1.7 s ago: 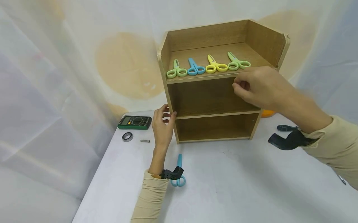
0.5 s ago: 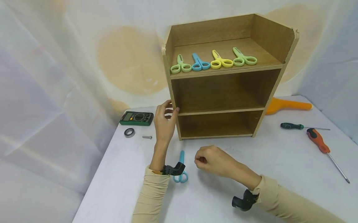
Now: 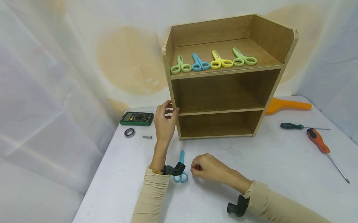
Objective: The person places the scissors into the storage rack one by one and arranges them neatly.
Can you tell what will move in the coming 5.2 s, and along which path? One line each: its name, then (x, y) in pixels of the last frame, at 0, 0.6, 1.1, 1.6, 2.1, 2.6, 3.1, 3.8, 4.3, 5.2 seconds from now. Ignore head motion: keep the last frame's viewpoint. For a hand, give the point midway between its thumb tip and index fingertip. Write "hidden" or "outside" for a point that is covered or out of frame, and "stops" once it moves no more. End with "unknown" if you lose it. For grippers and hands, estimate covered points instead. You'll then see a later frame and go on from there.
blue scissors: (181, 169) (181, 170) (188, 170) (192, 171) (208, 165) (222, 157) (238, 146) (263, 124) (278, 100) (273, 68)
right hand: (192, 172) (189, 175) (197, 174) (201, 174) (216, 169) (230, 162) (248, 153) (273, 132) (288, 108) (286, 71)

